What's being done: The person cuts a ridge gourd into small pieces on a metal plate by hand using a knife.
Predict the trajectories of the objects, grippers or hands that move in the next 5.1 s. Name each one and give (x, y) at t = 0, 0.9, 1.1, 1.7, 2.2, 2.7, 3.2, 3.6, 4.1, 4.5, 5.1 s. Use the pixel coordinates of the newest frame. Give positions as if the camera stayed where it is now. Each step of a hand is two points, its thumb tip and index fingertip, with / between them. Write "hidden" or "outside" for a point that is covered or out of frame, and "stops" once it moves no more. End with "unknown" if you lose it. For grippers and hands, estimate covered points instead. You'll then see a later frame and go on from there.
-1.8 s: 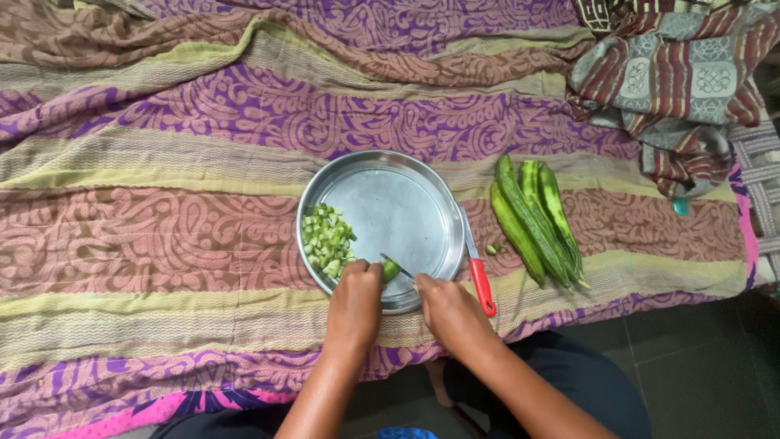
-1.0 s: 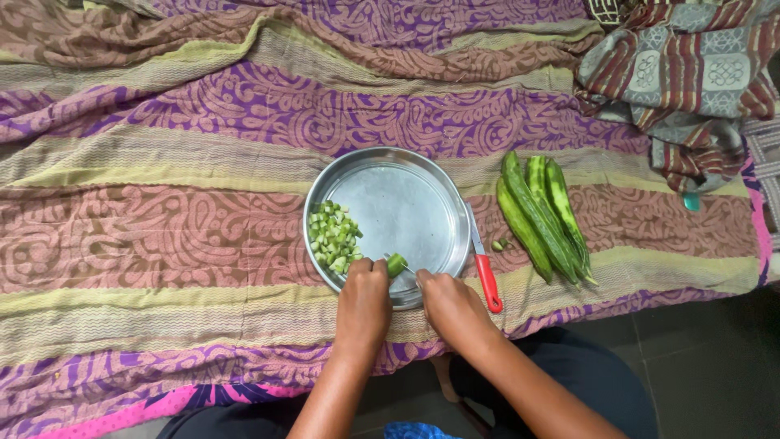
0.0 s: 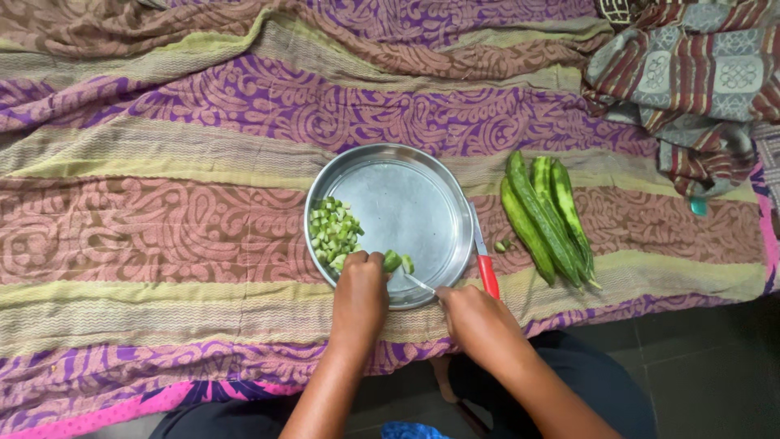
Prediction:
green-handled knife: (433, 291) (444, 266) (443, 269) (434, 289) (469, 254) (436, 259) (428, 266) (424, 269) (435, 280) (457, 270) (445, 272)
short ridge gourd chunk: (389, 261) (391, 257) (386, 248) (355, 186) stops
left hand: (383, 274)/(380, 265) (393, 272)/(381, 257) (390, 256)/(373, 243) (391, 263)/(398, 240) (398, 293)/(411, 275) (393, 293)/(401, 260) (394, 294)/(399, 262) (398, 293)/(398, 272) (400, 293)/(393, 281) (391, 286)/(396, 263) (387, 280)/(393, 255)
right hand: (452, 306)/(442, 299) (441, 272)/(434, 258) (438, 275)/(432, 261) (438, 299)/(431, 287) (465, 260)/(458, 244) (443, 270)/(436, 254) (433, 277)/(429, 267) (427, 278)/(421, 267) (443, 290)/(441, 289) (463, 279)/(458, 273) (450, 279)/(445, 271)

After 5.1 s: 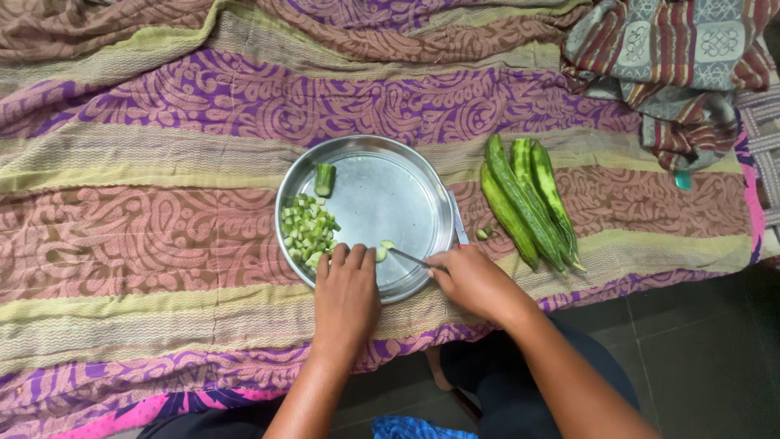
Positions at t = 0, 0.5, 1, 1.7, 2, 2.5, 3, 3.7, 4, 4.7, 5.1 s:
green-handled knife: (424, 263) (422, 262) (415, 265) (412, 265) (414, 269) (427, 275) (423, 258) (410, 265) stops
left hand: (364, 276)/(370, 249) (385, 290)/(380, 265) (404, 292)/(380, 258) (411, 293)/(379, 261) (413, 292)/(377, 263) (410, 292)/(376, 261) (370, 283)/(371, 260) (369, 285)/(372, 267) (369, 284)/(370, 269) (368, 278)/(369, 265) (372, 271)/(367, 278)
right hand: (429, 271)/(424, 262) (427, 271)/(423, 260) (421, 275)/(412, 262) (419, 275)/(412, 269) (421, 278)/(415, 274) (436, 284)/(432, 278) (429, 269)/(424, 258) (418, 276)/(414, 265) (415, 277)/(408, 264) (409, 275)/(403, 265) (417, 278)/(411, 275)

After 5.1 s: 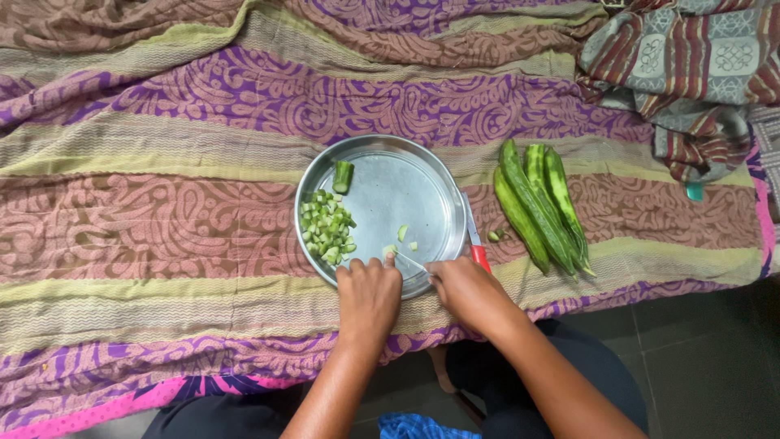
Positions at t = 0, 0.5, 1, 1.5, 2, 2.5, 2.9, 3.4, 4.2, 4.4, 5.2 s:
green-handled knife: (424, 268) (445, 265) (442, 260) (423, 269) (422, 275) (420, 276) (425, 280) (425, 279) (426, 272) (420, 275) (423, 268)
left hand: (388, 268)/(382, 275) (376, 274)/(381, 261) (380, 265)/(382, 260) (384, 269)/(385, 264) (383, 283)/(383, 280) (377, 274)/(379, 268) (375, 272)/(378, 266) (379, 272)/(384, 263) (391, 269)/(383, 258) (389, 265)/(383, 257) (389, 264)/(380, 263)
right hand: (432, 277)/(426, 274) (449, 272)/(445, 262) (444, 269)/(441, 257) (429, 280)/(426, 270) (430, 284)/(427, 280) (425, 283)/(421, 280) (432, 289)/(430, 288) (432, 288)/(431, 290) (440, 283)/(432, 279) (430, 283)/(424, 278) (430, 278)/(422, 267)

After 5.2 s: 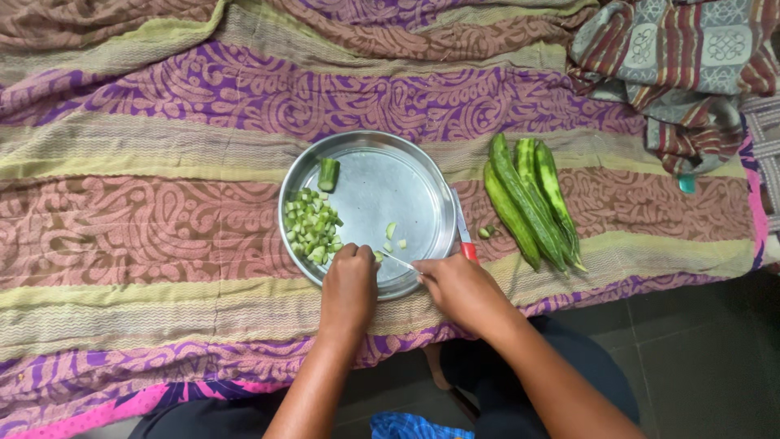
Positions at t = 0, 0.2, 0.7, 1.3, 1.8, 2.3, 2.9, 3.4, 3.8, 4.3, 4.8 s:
green-handled knife: (412, 268) (409, 270) (421, 273) (412, 265) (402, 270) (402, 273) (405, 276) (423, 251) (430, 240) stops
left hand: (378, 265)/(368, 264) (377, 267)/(369, 264) (366, 266)/(366, 262) (371, 267)/(364, 256) (374, 265)/(364, 257) (373, 266)/(363, 260) (371, 262)/(360, 258) (377, 265)/(359, 259) (387, 267)/(387, 229) (403, 276)/(396, 237) (387, 265)/(369, 243)
right hand: (419, 278)/(411, 267) (416, 278)/(407, 269) (430, 283)/(425, 278) (423, 278)/(416, 266) (421, 287)/(398, 257) (417, 284)/(398, 264) (422, 288)/(404, 271) (438, 267)/(420, 246) (441, 258)/(426, 233) (433, 254)/(418, 230) (434, 255)/(419, 231)

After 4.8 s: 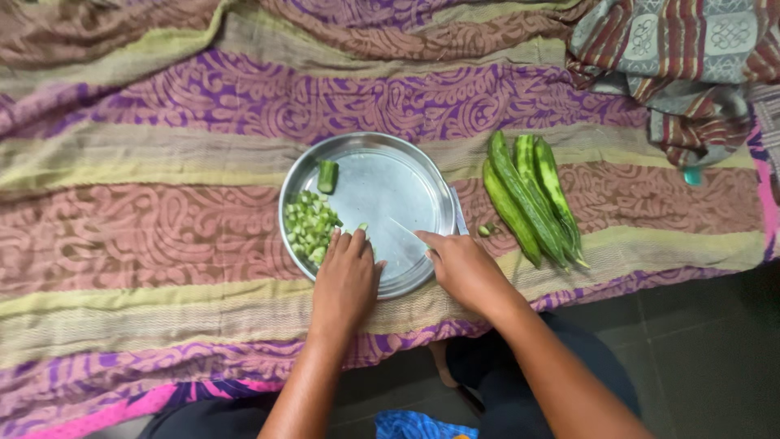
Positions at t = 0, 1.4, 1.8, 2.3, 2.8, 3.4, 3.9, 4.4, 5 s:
green-handled knife: (420, 240) (406, 215) (400, 221) (396, 241) (413, 246) (411, 257) (399, 264) (397, 271) (426, 258)
left hand: (385, 264)/(367, 243) (314, 242)/(315, 221) (344, 246)/(339, 236) (362, 266)/(360, 249) (389, 259)/(380, 257) (358, 269)/(360, 260) (368, 265)/(357, 265) stops
right hand: (430, 254)/(416, 230) (422, 235)/(403, 205) (413, 240)/(395, 208) (409, 256)/(389, 231) (423, 257)/(407, 236) (424, 267)/(406, 248) (413, 278)/(399, 257) (409, 282)/(392, 267) (439, 269)/(426, 256)

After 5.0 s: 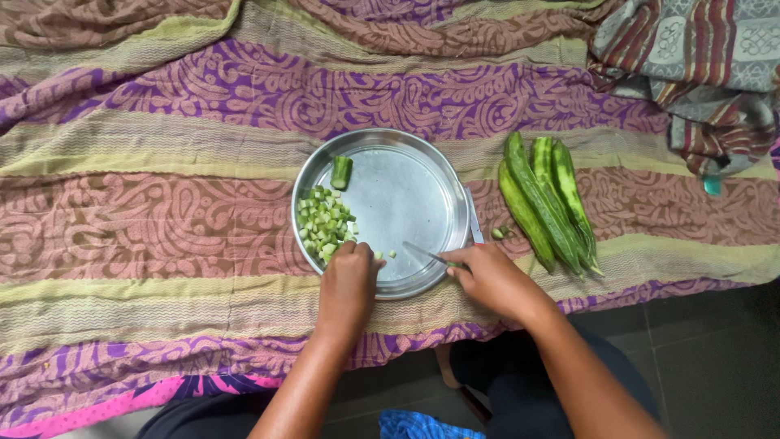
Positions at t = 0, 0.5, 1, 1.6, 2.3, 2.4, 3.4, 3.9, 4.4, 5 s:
green-handled knife: (439, 259) (412, 269) (406, 273) (431, 263) (433, 236) (430, 230) (411, 188) (435, 175) (434, 187) (427, 241)
short ridge gourd chunk: (341, 172) (341, 172) (341, 172) (341, 172) (341, 172) (341, 172) (341, 172) (336, 160) (390, 190) (420, 249)
left hand: (382, 261)/(367, 263) (376, 261)/(369, 261) (378, 260)/(369, 261) (379, 257)/(366, 262) (377, 252)/(376, 242) (387, 258)/(388, 243) (354, 248)/(355, 233) (324, 181)/(307, 158) (355, 205)/(344, 193) (401, 270)/(387, 246)
right hand: (451, 270)/(439, 256) (426, 282)/(409, 263) (418, 283)/(401, 268) (443, 276)/(431, 260) (440, 252)/(431, 231) (437, 243)/(427, 222) (416, 207)/(407, 181) (439, 197)/(432, 169) (438, 202)/(430, 176) (444, 255)/(423, 232)

